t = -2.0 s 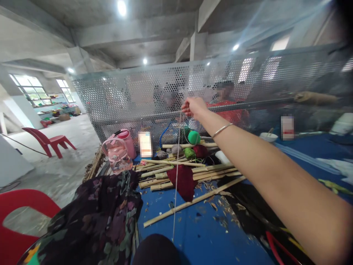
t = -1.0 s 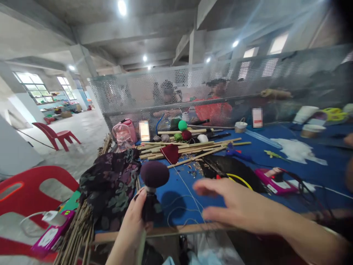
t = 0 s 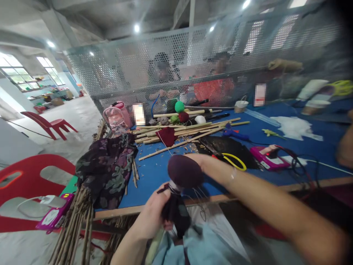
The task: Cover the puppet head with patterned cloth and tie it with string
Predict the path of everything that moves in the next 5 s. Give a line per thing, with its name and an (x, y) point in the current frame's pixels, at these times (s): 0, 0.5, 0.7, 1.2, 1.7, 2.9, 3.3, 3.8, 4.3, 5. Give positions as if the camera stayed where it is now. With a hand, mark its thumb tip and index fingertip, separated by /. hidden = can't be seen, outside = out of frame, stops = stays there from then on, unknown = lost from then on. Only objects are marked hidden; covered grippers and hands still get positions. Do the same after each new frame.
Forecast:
cloth-covered puppet head on a stick: (185, 172) (164, 157) (165, 156) (158, 154) (204, 190) (172, 164) (175, 164) (176, 165) (200, 194) (170, 162)
thin grey string: (197, 196) (180, 179) (169, 181) (178, 186) (170, 159) (177, 186) (179, 183) (184, 185) (171, 182) (177, 181)
left hand: (172, 188)/(179, 193) (157, 173)/(162, 170) (159, 172)/(163, 168) (154, 172)/(155, 167) (181, 198)/(189, 201) (166, 182)/(167, 175) (166, 181)/(167, 174) (167, 183)/(170, 177) (175, 202)/(179, 204) (163, 179)/(163, 174)
right hand: (168, 177)/(178, 172) (194, 187)/(209, 200) (204, 206)/(205, 223) (204, 197)/(213, 215) (173, 164)/(183, 170) (188, 198)/(181, 207) (197, 186)/(195, 197) (197, 180)/(197, 188) (168, 174)/(173, 177) (184, 182)/(181, 191)

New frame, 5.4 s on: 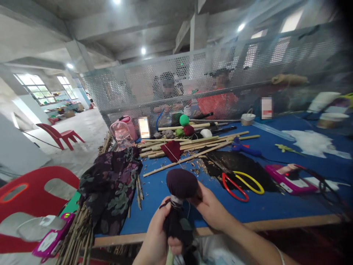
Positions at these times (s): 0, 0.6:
left hand: (171, 200)/(179, 202) (162, 189)/(158, 180)
right hand: (186, 194)/(179, 178) (195, 189)/(187, 172)

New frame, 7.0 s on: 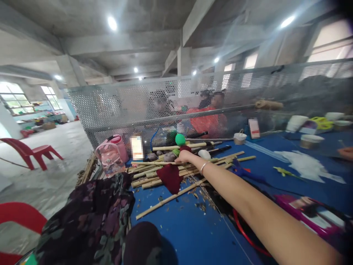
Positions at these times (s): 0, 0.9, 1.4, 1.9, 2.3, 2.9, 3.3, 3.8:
cloth-covered puppet head on a stick: hidden hidden hidden (153, 235) (172, 239) outside (195, 258) (184, 240)
thin grey string: hidden (198, 146) (189, 191) outside outside outside outside outside
grey yarn ball: (169, 157) (171, 160) (166, 159) (162, 158) stops
right hand: (174, 153)/(174, 154) (172, 90)/(168, 96) (163, 159)/(160, 153) (171, 187)/(169, 175) outside outside outside outside

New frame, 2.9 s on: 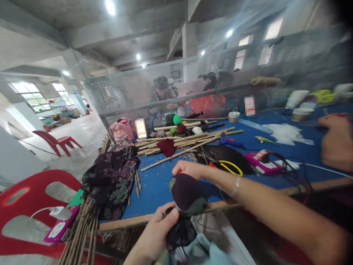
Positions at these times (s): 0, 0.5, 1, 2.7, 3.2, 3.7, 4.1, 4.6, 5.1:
cloth-covered puppet head on a stick: (188, 194) (170, 173) (166, 168) (164, 175) (169, 168) (165, 171) (189, 195) (153, 183) (173, 187)
thin grey string: (202, 219) (188, 197) (178, 180) (177, 193) (179, 207) (180, 196) (174, 200) (180, 194) (191, 197)
left hand: (173, 208)/(177, 203) (174, 191)/(174, 183) (163, 181)/(164, 180) (161, 187)/(173, 201) (170, 185)/(169, 182) (162, 187)/(165, 186) (180, 207)/(180, 199) (146, 199)/(155, 199) (168, 204)/(176, 199)
right hand: (169, 186)/(182, 181) (167, 186)/(178, 187) (177, 176)/(192, 185) (174, 179)/(188, 183) (176, 173)/(192, 183) (175, 179)/(180, 189) (171, 193)/(176, 191) (191, 195)/(192, 205) (181, 173)/(181, 178)

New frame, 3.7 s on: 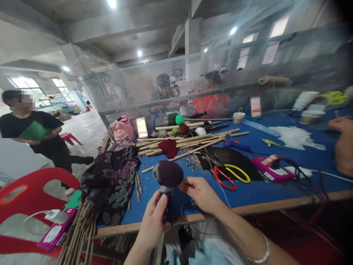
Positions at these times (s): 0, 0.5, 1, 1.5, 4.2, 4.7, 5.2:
cloth-covered puppet head on a stick: (168, 174) (194, 202) (156, 188) (177, 193) hidden hidden hidden
thin grey string: (184, 202) (178, 208) (184, 200) (195, 203) (196, 128) (196, 115) (184, 192)
left hand: (165, 193)/(167, 190) (185, 216)/(184, 205) (148, 206)/(157, 204) (172, 213)/(180, 206) unknown
right hand: (179, 184)/(184, 194) (175, 199)/(181, 198) (197, 202)/(198, 212) (186, 177)/(185, 182) (178, 90)/(181, 94) (200, 61)/(199, 58) (185, 207)/(181, 174)

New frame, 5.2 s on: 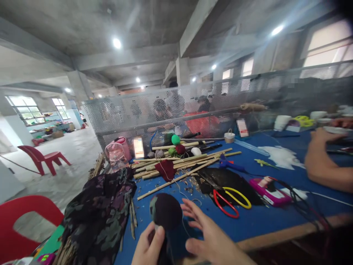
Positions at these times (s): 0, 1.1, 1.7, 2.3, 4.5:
cloth-covered puppet head on a stick: hidden hidden (155, 206) (174, 209) (171, 213)
thin grey string: (185, 225) hidden (180, 227) (193, 249) outside
right hand: (187, 244)/(181, 202) (177, 235)/(198, 231) (205, 215)/(218, 237) (189, 229)/(185, 203) (183, 230)/(188, 247)

